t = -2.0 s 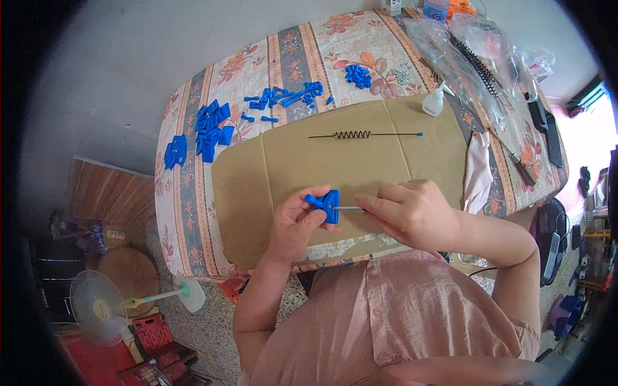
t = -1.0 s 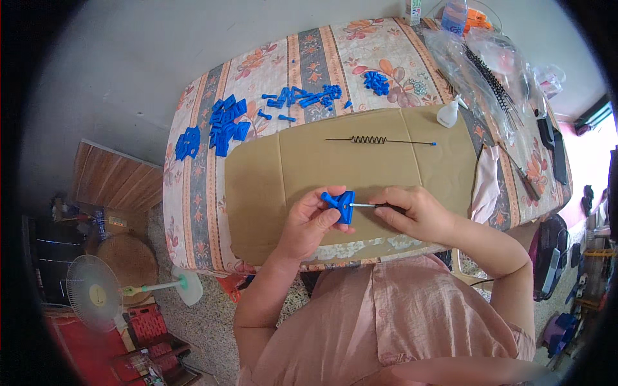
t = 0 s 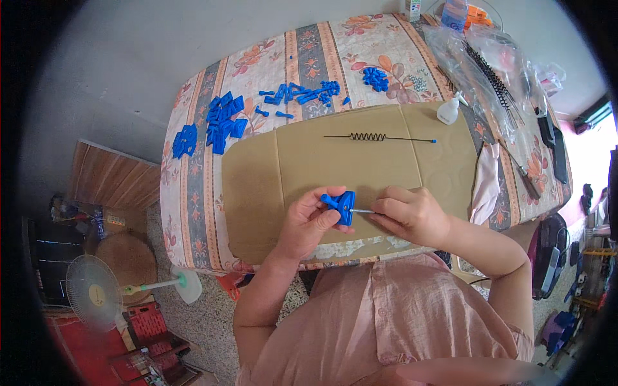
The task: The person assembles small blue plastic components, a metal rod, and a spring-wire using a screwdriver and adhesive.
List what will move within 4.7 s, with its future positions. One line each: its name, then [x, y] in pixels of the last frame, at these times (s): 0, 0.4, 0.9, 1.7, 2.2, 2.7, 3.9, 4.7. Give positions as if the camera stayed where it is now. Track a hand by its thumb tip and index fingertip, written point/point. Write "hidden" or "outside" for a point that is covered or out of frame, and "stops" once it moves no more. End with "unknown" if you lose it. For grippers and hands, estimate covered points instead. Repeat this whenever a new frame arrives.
small black-handled screwdriver: [372, 211] [371, 212] [371, 212] [369, 210] [381, 214] [380, 217] [534, 152] [534, 152]
long red-handled screwdriver: [519, 170] [519, 170] [519, 170] [519, 170] [519, 170] [519, 170] [521, 174] [418, 191]
left hand: [334, 214]/[340, 189] [334, 215]/[340, 190] [333, 214]/[337, 187] [340, 220]/[339, 194] [344, 223]/[344, 198] [344, 224]/[345, 200] [327, 215]/[326, 192] [340, 206]/[342, 182]
right hand: [376, 219]/[376, 211] [376, 220]/[376, 212] [376, 221]/[374, 211] [381, 227]/[374, 210] [376, 223]/[372, 221] [376, 223]/[371, 234] [517, 184]/[523, 178] [421, 199]/[424, 186]

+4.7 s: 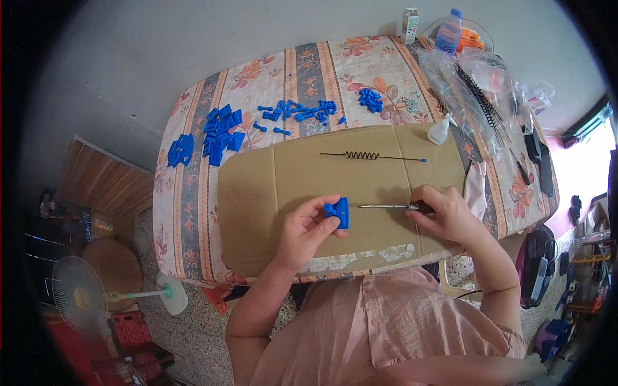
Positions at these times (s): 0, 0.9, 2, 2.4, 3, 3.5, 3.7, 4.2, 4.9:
blue plastic bracket assembly: [339, 212] [345, 228] [330, 213] [333, 215] [336, 219] [335, 219] [337, 219] stops
long red-handled screwdriver: [409, 207] [404, 207] [389, 219] [392, 219] [394, 224] stops
left hand: [334, 221]/[336, 198] [344, 238]/[348, 211] [323, 222]/[325, 197] [326, 222]/[326, 198] [332, 231]/[330, 205] [333, 231]/[332, 204] [337, 230]/[334, 202] [342, 231]/[338, 204] [345, 233]/[344, 207]
right hand: [411, 214]/[415, 202] [406, 214]/[411, 204] [404, 229]/[393, 207] [405, 229]/[394, 208] [409, 232]/[399, 215] [405, 236]/[393, 220] stops

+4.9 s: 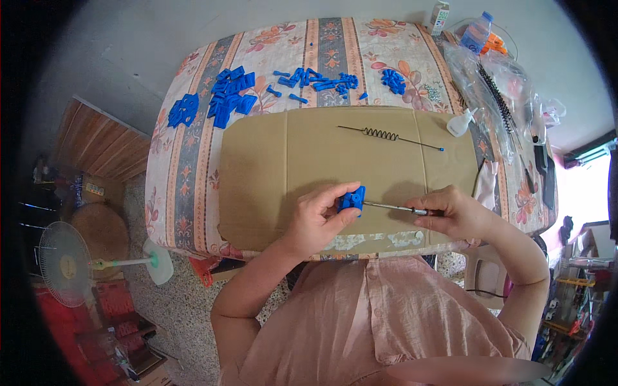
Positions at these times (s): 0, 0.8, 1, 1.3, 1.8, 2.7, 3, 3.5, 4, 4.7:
blue plastic bracket assembly: [352, 200] [356, 195] [347, 189] [354, 192] [379, 207] [372, 206] [371, 206] [372, 211] [363, 212] [353, 211]
long red-handled screwdriver: [414, 210] [416, 205] [426, 196] [419, 193] [433, 193] stops
left hand: [355, 212]/[356, 185] [352, 203]/[354, 189] [342, 195]/[344, 180] [353, 201]/[352, 173] [365, 196]/[374, 179] [358, 189]/[376, 191] [362, 189]/[378, 189] [367, 191]/[379, 198] [353, 195]/[361, 197] [348, 217]/[348, 202]
right hand: [417, 225]/[406, 207] [426, 219]/[413, 198] [430, 212]/[423, 191] [418, 195]/[412, 175] [390, 212]/[388, 201] [396, 217]/[384, 192] [383, 224]/[378, 207] [383, 223]/[381, 213] [372, 222]/[370, 211] [362, 224]/[360, 197]

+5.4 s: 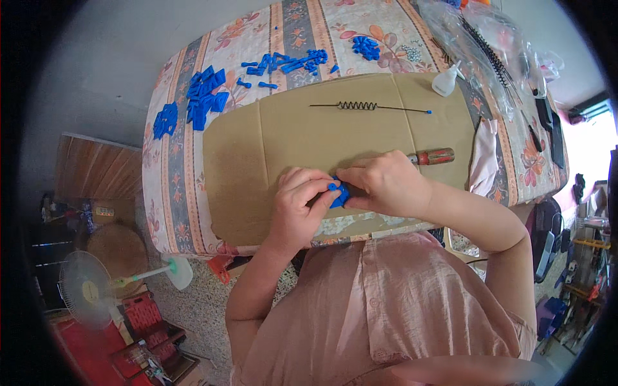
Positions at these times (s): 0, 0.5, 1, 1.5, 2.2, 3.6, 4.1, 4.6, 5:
blue plastic bracket assembly: [339, 194] [339, 194] [340, 194] [346, 183] [346, 176] [322, 177] [324, 181] stops
long red-handled screwdriver: [411, 159] [411, 159] [411, 159] [411, 159] [411, 159] [402, 188] [393, 187] stops
left hand: [334, 193]/[331, 186] [331, 195]/[330, 180] [331, 192]/[332, 183] [327, 193]/[329, 174] [342, 192]/[335, 161] [324, 192]/[321, 179] stops
right hand: [352, 208]/[341, 177] [354, 206]/[344, 175] [358, 207]/[345, 176] [361, 197]/[345, 161] [363, 193]/[348, 156] [426, 198]/[410, 174] [419, 199]/[400, 175] [410, 201]/[396, 178] [408, 202]/[393, 183]

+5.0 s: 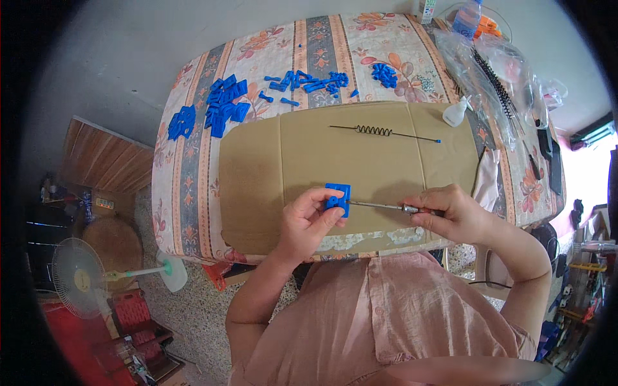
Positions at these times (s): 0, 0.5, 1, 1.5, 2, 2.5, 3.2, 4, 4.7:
blue plastic bracket assembly: [338, 200] [338, 199] [338, 200] [332, 191] [359, 189] [371, 195] [368, 199] stops
long red-handled screwdriver: [404, 208] [403, 208] [406, 209] [499, 176] [523, 174] [514, 174] stops
left hand: [338, 211]/[337, 195] [338, 211]/[337, 194] [337, 211]/[337, 194] [328, 201]/[327, 187] [353, 196]/[354, 178] [366, 206]/[368, 185] [361, 201]/[363, 189] stops
right hand: [415, 222]/[403, 205] [412, 220]/[401, 207] [413, 217]/[403, 208] [497, 189]/[493, 175] [525, 182]/[528, 173] [393, 204]/[388, 187] [376, 214]/[367, 183] stops

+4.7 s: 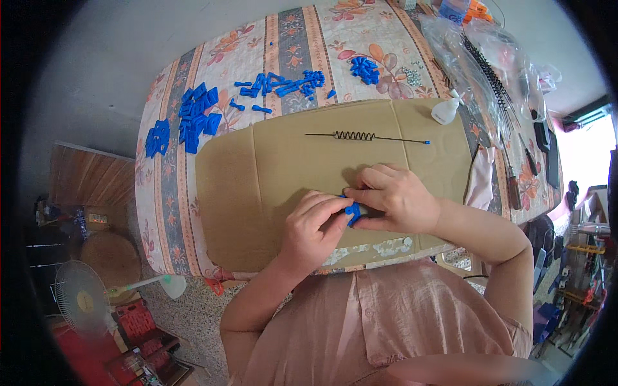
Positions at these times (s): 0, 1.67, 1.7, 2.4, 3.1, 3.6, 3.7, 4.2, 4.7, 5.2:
left hand: [345, 215]/[347, 202] [353, 225]/[348, 206] [353, 225]/[348, 206] [352, 227]/[348, 207] [352, 223]/[346, 201] [348, 214]/[347, 203] [348, 215]/[346, 205] [346, 217]/[346, 207] [341, 214]/[344, 202] [315, 138]/[316, 128]
right hand: [363, 227]/[352, 197] [367, 217]/[361, 207] [367, 217]/[361, 207] [369, 218]/[363, 207] [366, 218]/[359, 205] [376, 194]/[374, 188] [375, 195]/[373, 190] [372, 200]/[372, 193] [370, 201]/[371, 195] [369, 206]/[367, 197]

